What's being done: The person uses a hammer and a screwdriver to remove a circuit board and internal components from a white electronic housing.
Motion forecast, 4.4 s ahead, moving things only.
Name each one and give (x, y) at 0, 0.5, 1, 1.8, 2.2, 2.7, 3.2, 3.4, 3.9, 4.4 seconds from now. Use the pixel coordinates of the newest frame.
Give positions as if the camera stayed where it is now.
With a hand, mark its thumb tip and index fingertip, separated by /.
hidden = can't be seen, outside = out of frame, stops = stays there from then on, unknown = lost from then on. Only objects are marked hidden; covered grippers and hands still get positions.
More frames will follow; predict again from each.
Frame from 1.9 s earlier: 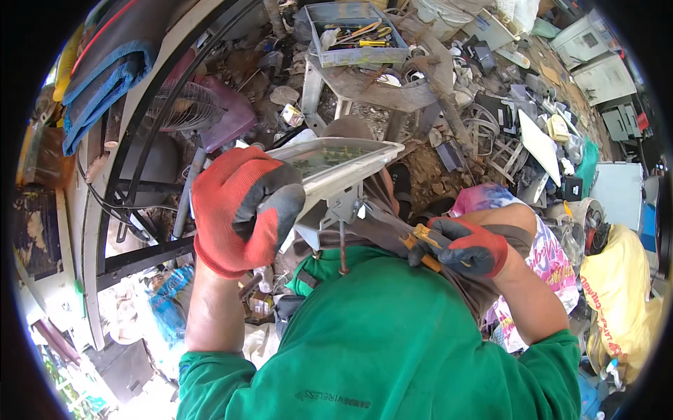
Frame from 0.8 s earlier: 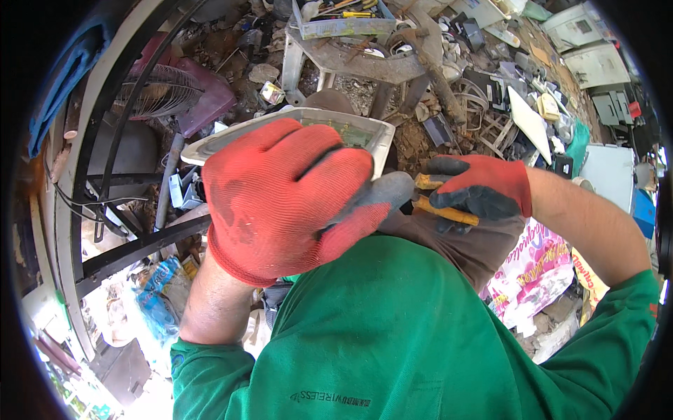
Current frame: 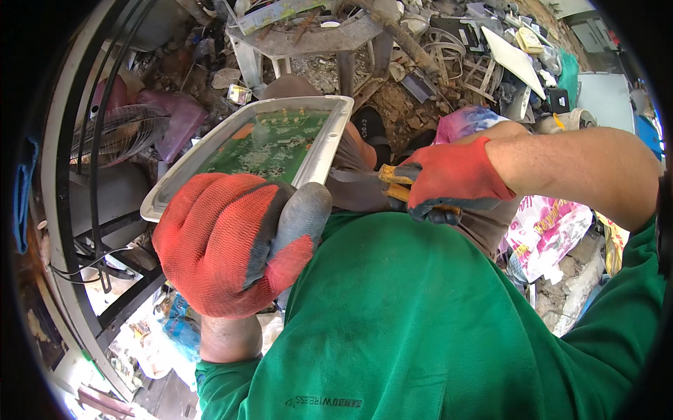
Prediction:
white metal electronic housing with bracket: (258, 163) (252, 159) (261, 158) (275, 150) (245, 129) (234, 99) (247, 66) (255, 63) (273, 155) (245, 158)
green circuit board: (268, 150) (266, 146) (273, 152) hidden hidden hidden hidden hidden hidden (220, 154)
yellow-handled pliers: (391, 181) (390, 179) (397, 191) (407, 184) (422, 185) (439, 168) (410, 148) (441, 152) (377, 22) outside
rusty claw hammer: (405, 42) (405, 42) (405, 42) (405, 42) (405, 42) (405, 42) (405, 42) (405, 42) (405, 42) (457, 65)
left hand: (315, 215)/(277, 191) (324, 220)/(282, 185) (337, 212)/(306, 184) (177, 133)/(189, 137) (119, 107)/(146, 95) (113, 43)/(142, 67) unknown
right hand: (421, 221)/(403, 197) (413, 219)/(402, 191) (411, 223)/(401, 204) (420, 215)/(398, 176) (417, 215)/(405, 168) (382, 185)/(393, 127) (384, 174)/(388, 125) (388, 178)/(397, 134) (350, 59)/(354, 27) (298, 1)/outside

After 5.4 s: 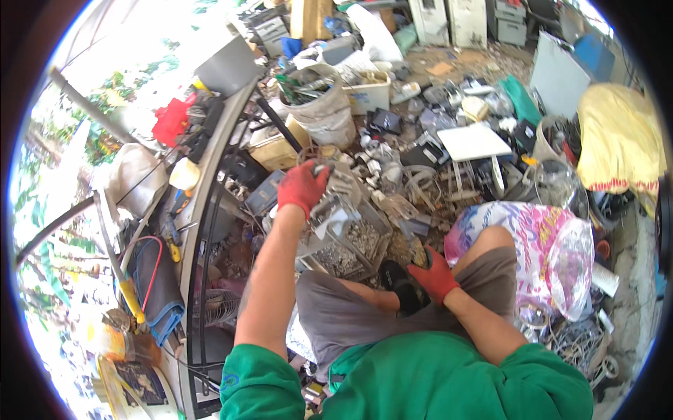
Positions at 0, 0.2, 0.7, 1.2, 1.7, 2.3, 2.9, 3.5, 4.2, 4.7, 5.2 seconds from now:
white metal electronic housing with bracket: (334, 208) (339, 205) (319, 194) (337, 202) (343, 218) (353, 193) (366, 197) (351, 219) (350, 220) (344, 219) (342, 223)
rusty claw hammer: (408, 233) (409, 241) (412, 241) (410, 246) (394, 240) (379, 239) (410, 229) (395, 232) (400, 229) (386, 244) (387, 251)
left hand: (330, 172)/(315, 172) (336, 170)/(320, 164) (306, 156)/(303, 158) (343, 159)/(334, 169) (351, 169)/(340, 179) (355, 210)/(351, 200) (338, 168)/(344, 184) (311, 185)/(317, 202) (316, 185)/(320, 188) (313, 177)/(311, 184) (314, 177)/(310, 185)
right hand: (409, 269)/(426, 247) (408, 269)/(423, 246) (409, 270)/(418, 248) (407, 275)/(418, 253) (399, 268)/(407, 259) (383, 266)/(395, 251) (406, 251)/(420, 242) (398, 252)/(411, 246) (393, 256)/(405, 242) (392, 258)/(406, 250) (395, 261)/(402, 248)

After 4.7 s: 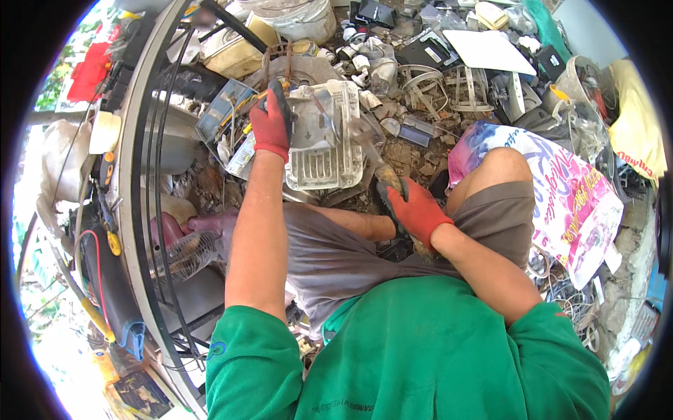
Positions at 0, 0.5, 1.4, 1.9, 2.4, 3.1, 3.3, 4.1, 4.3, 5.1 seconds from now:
rusty claw hammer: (385, 173) (387, 183) (386, 180) (408, 170) (413, 160) (409, 161) (398, 165) (385, 182) (388, 159) (357, 163)
left hand: (272, 86)/(272, 94) (275, 85)/(272, 96) (273, 83)/(267, 93) (291, 85)/(280, 87) (283, 83)/(275, 94) (268, 78)/(274, 87) (273, 80)/(268, 91) (293, 82)/(293, 87) (273, 88)/(276, 85) (298, 180)/(269, 157)
right hand: (392, 191)/(408, 176) (397, 195)/(404, 175) (394, 194)/(403, 177) (405, 184)/(408, 172) (412, 176)/(416, 170) (401, 188)/(403, 169) (404, 183)/(407, 165) (389, 189)/(403, 174) (386, 186)/(399, 164) (352, 160)/(347, 158)

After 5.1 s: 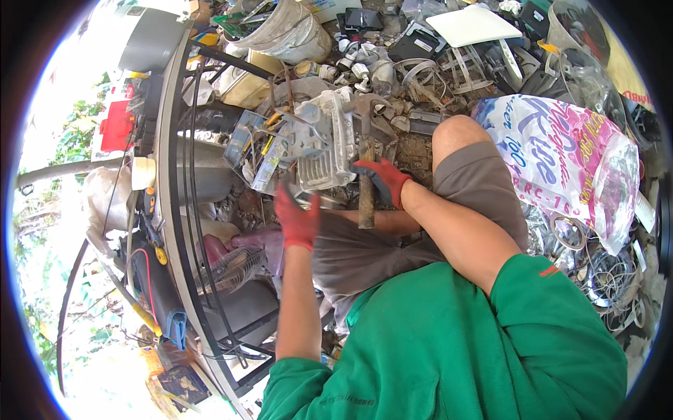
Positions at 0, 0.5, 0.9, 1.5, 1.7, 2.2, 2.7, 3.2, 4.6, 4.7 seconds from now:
white metal electronic housing with bracket: (321, 142) (313, 134) (281, 127) (300, 129) (304, 117) (293, 130) (299, 143) (325, 196) stops
green circuit board: hidden hidden (295, 141) (341, 188) (338, 178) (354, 188) (440, 184) (471, 184) (420, 174) (404, 174)
rusty claw hammer: (366, 160) (368, 160) (377, 142) (374, 181) (371, 188) (386, 206) (485, 165) (508, 183) (514, 181) (515, 174)
left hand: (314, 183)/(286, 166) (324, 179)/(305, 156) (250, 154)/(232, 129) (262, 134)/(240, 105) (266, 123)/(242, 95) (259, 136)/(233, 118) (283, 175)/(256, 155) (323, 242)/(305, 223) (367, 239)/(376, 213) (345, 235)/(354, 209)
right hand: (359, 157)/(357, 157) (355, 154)/(344, 160) (369, 163)/(366, 145) (357, 167)/(357, 159) (362, 164)/(358, 165) (368, 188)/(370, 185) (474, 208)/(469, 171) (500, 209)/(489, 181) (505, 192)/(499, 174) (508, 189)/(502, 171)

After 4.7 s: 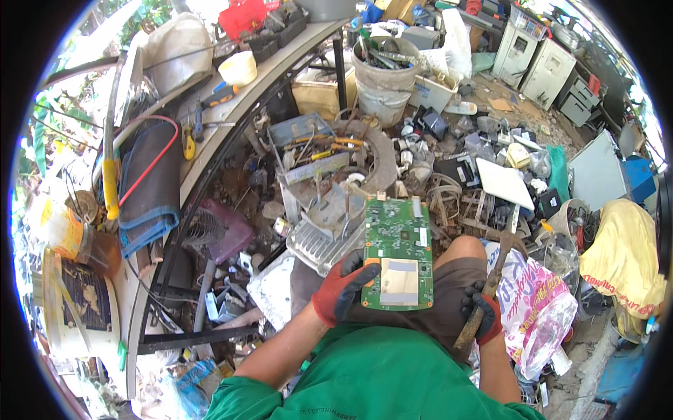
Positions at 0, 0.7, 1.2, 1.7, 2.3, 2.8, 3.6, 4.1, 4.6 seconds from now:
white metal electronic housing with bracket: (331, 229) (331, 229) (331, 229) (346, 222) (344, 225) (338, 227) (324, 220) (337, 235) (357, 245)
green circuit board: (397, 254) (393, 55) stops
left hand: (379, 265)/(385, 253) (390, 57)/(396, 70) (308, 272)/(278, 251) (363, 256)/(333, 229) (336, 236)/(323, 218) (327, 247)/(286, 220) (304, 223)/(287, 207) (269, 263)/(264, 229) (263, 289)/(236, 248)
right hand: (478, 298)/(478, 286) (477, 301)/(476, 291) (478, 299)/(479, 289) (467, 308)/(471, 297) (473, 305)/(476, 294) stops

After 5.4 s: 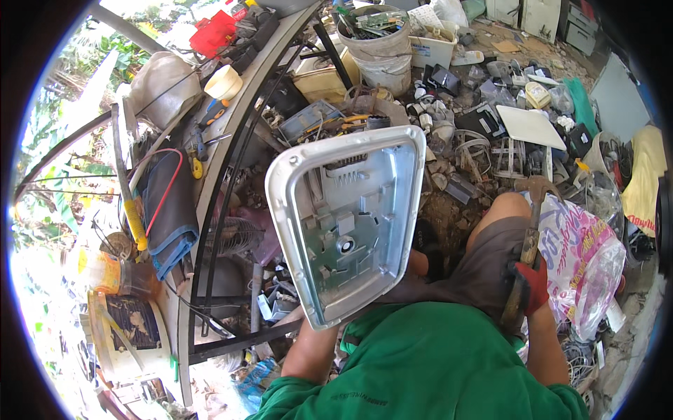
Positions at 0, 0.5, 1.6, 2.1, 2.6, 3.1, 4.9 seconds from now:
white metal electronic housing with bracket: (347, 223) hidden hidden hidden hidden (380, 256) (340, 290)
rusty claw hammer: (528, 252) (529, 251) (527, 253) (526, 253) (509, 263) (505, 296) (456, 300)
right hand: (518, 264)/(518, 251) (520, 264)/(521, 251) (520, 262)/(521, 250) (515, 267)/(519, 251) (520, 298)/(530, 265) (523, 326)/(532, 294) (382, 255)/(355, 223)

